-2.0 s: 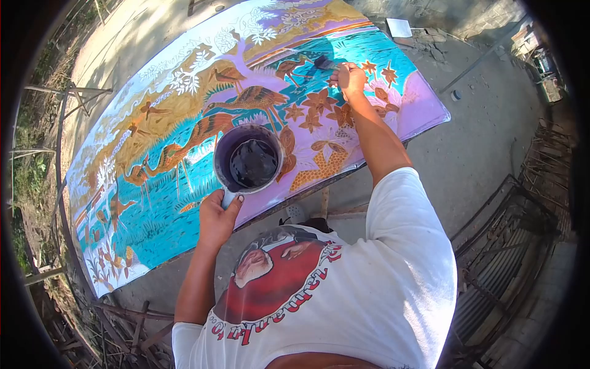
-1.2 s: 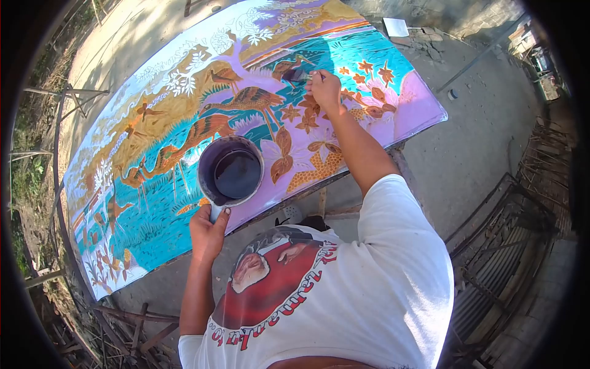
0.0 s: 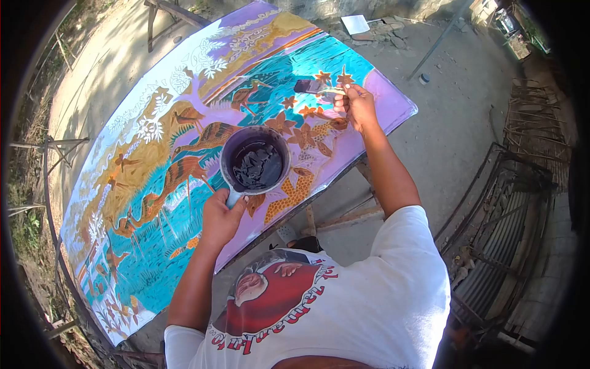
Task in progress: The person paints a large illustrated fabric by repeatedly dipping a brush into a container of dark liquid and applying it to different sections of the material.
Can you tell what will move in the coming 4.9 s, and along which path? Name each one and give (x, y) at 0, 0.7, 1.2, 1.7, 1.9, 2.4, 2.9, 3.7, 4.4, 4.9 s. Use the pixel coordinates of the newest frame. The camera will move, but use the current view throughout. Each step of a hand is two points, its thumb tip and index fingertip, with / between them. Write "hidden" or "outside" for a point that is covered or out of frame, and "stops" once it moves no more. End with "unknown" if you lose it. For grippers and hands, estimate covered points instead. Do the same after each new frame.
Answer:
plastic dye scoop with handle: (254, 161) (207, 202) (201, 211) (202, 217) (202, 217) (202, 219) (203, 217) (269, 162) (249, 182) (237, 187)
flat paintbrush: (322, 89) (336, 58) (316, 69) (298, 82) (290, 84) (287, 95) (251, 122) (293, 162) (360, 54) (353, 63)
left hand: (245, 196)/(235, 204) (206, 239)/(202, 245) (203, 248)/(200, 251) (204, 253)/(203, 256) (205, 254)/(203, 256) (204, 255)/(201, 260) (204, 252)/(200, 258) (256, 198)/(248, 202) (239, 219)/(226, 227) (229, 225)/(219, 234)
right hand: (345, 82)/(337, 84) (348, 55)/(343, 57) (331, 61)/(325, 64) (309, 76)/(304, 79) (299, 81)/(294, 83) (297, 89)/(292, 91) (262, 113)/(259, 117) (305, 152)/(301, 152) (369, 52)/(366, 53) (363, 60)/(358, 62)

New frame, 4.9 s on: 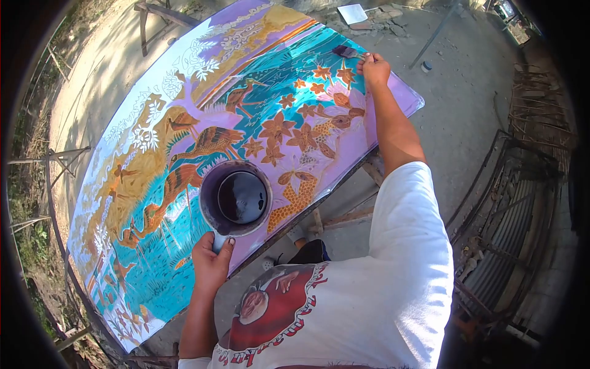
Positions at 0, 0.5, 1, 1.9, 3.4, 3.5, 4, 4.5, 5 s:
plastic dye scoop with handle: (235, 198) (242, 192) (284, 162) (264, 174) (219, 225) (218, 226) (215, 237) (207, 243) (205, 246)
flat paintbrush: (353, 54) (339, 73) (318, 162) (365, 50) (386, 90) (357, 102) (348, 84) (325, 84) (310, 86)
left hand: (230, 239)/(220, 248) (236, 232)/(226, 240) (267, 203)/(257, 205) (250, 215)/(239, 223) (218, 265)/(214, 268) (217, 266)/(213, 268) (215, 276)/(212, 279) (211, 280)/(208, 284) (211, 283)/(208, 290)
right hand: (363, 51)/(358, 53) (355, 66)/(348, 69) (322, 152)/(320, 147) (378, 46)/(374, 48) (399, 86)/(393, 88) (383, 89)/(377, 91) (360, 81)/(353, 84) (347, 74)/(341, 74) (312, 88)/(305, 89)

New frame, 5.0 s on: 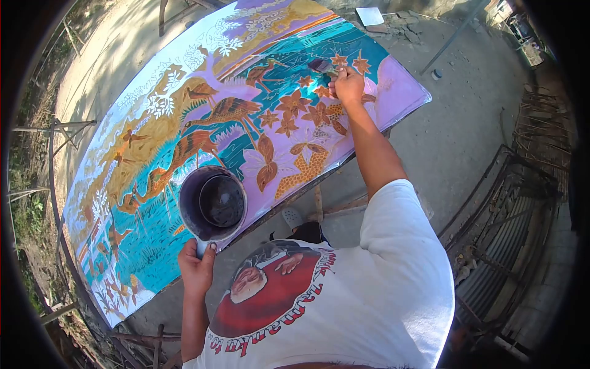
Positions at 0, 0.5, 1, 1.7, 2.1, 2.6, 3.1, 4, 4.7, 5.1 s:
plastic dye scoop with handle: (212, 204) (216, 205) (229, 191) (223, 190) (204, 208) (193, 233) (185, 243) (171, 264) (174, 262) (160, 274)
flat paintbrush: (329, 69) (316, 69) (265, 139) (360, 99) (315, 98) (312, 84) (282, 122) (271, 166) (211, 229) (233, 182)
left hand: (213, 244)/(208, 251) (213, 243)/(208, 250) (220, 228)/(210, 236) (217, 226)/(209, 233) (205, 246)/(202, 251) (200, 268)/(199, 272) (195, 278)/(194, 281) (178, 293)/(177, 297) (179, 288)/(177, 291) (172, 300)/(174, 306)
right hand: (330, 70)/(324, 71) (327, 63)/(322, 66) (297, 121)/(286, 125) (377, 95)/(369, 96) (332, 89)/(327, 92) (320, 81)/(315, 84) (298, 110)/(294, 114) (273, 153)/(277, 155) (233, 224)/(225, 225) (244, 173)/(241, 173)

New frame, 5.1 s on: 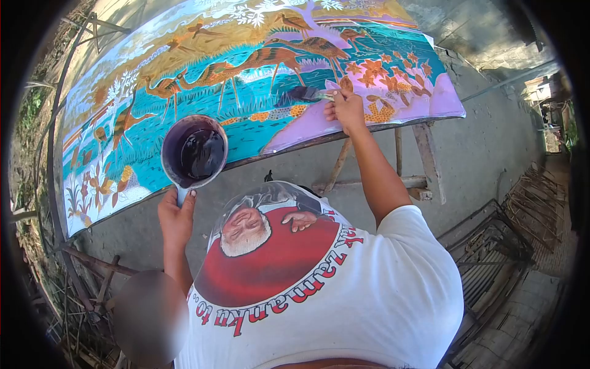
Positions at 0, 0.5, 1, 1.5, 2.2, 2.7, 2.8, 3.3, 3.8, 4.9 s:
plastic dye scoop with handle: (194, 152) (177, 166) (155, 161) (131, 164) (144, 160) (178, 151) (182, 151) (164, 156) (148, 163) (155, 167)
flat paintbrush: (316, 95) (306, 81) (299, 78) (261, 81) (320, 112) (174, 162) (184, 163) (301, 134) (298, 119) (312, 136)
left hand: (191, 189)/(188, 200) (180, 201)/(179, 213) (152, 195)/(149, 207) (127, 193)/(125, 203) (136, 190)/(132, 196) (160, 180)/(154, 182) (164, 180)/(157, 182) (151, 186)/(148, 190) (141, 196)/(138, 204) (147, 200)/(144, 209)
right hand: (334, 91)/(327, 91) (321, 78)/(314, 78) (309, 75)/(303, 75) (272, 75)/(269, 79) (325, 109)/(323, 111) (181, 157)/(182, 152) (188, 163)/(190, 157) (327, 133)/(319, 132) (317, 115)/(312, 115) (336, 120)/(330, 126)

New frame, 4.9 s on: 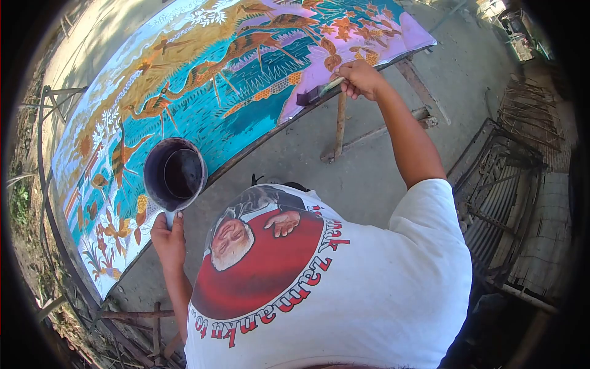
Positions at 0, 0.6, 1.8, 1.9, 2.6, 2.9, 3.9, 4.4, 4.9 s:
plastic dye scoop with handle: (175, 174) (173, 178) (141, 209) (143, 208) (139, 208) (140, 203) (148, 196) (133, 191) (127, 196)
flat paintbrush: (320, 91) (179, 177) (226, 92) (207, 106) (257, 86) (238, 125) (156, 191) (223, 72) (210, 71)
left hand: (177, 211)/(177, 223) (171, 214)/(166, 222) (149, 241)/(150, 250) (151, 241)/(152, 250) (147, 240)/(149, 248) (145, 237)/(144, 241) (149, 228)/(145, 230) (138, 225)/(136, 227) (133, 227)/(133, 237)
right hand: (338, 70)/(333, 78) (185, 165)/(185, 158) (239, 79)/(237, 82) (216, 93)/(215, 98) (264, 77)/(260, 82) (252, 113)/(249, 116) (168, 180)/(168, 182) (232, 67)/(230, 67) (222, 61)/(220, 63)

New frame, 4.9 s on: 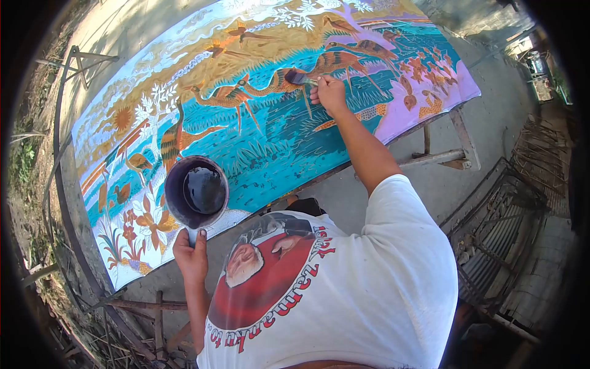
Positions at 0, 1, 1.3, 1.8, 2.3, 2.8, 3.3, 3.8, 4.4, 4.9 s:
plastic dye scoop with handle: (196, 192) (203, 185) (200, 184) (208, 175) (233, 148) (221, 157) (206, 177) (199, 187) (196, 195) (205, 184)
flat paintbrush: (306, 79) (320, 67) (322, 63) (301, 71) (257, 151) (297, 72) (272, 80) (256, 83) (281, 74) (279, 84)
left hand: (202, 228)/(198, 239) (209, 221)/(201, 235) (205, 221)/(198, 235) (209, 211)/(205, 220) (227, 184)/(220, 190) (220, 192)/(213, 202) (212, 213)/(206, 214) (207, 226)/(199, 235) (204, 231)/(199, 233) (207, 219)/(201, 219)
right hand: (322, 74)/(317, 74) (336, 59)/(331, 62) (331, 58)/(326, 63) (308, 61)/(304, 65) (266, 142)/(261, 142) (308, 69)/(301, 70) (291, 71)/(284, 71) (269, 75)/(264, 77) (291, 72)/(286, 72) (283, 68)/(284, 67)

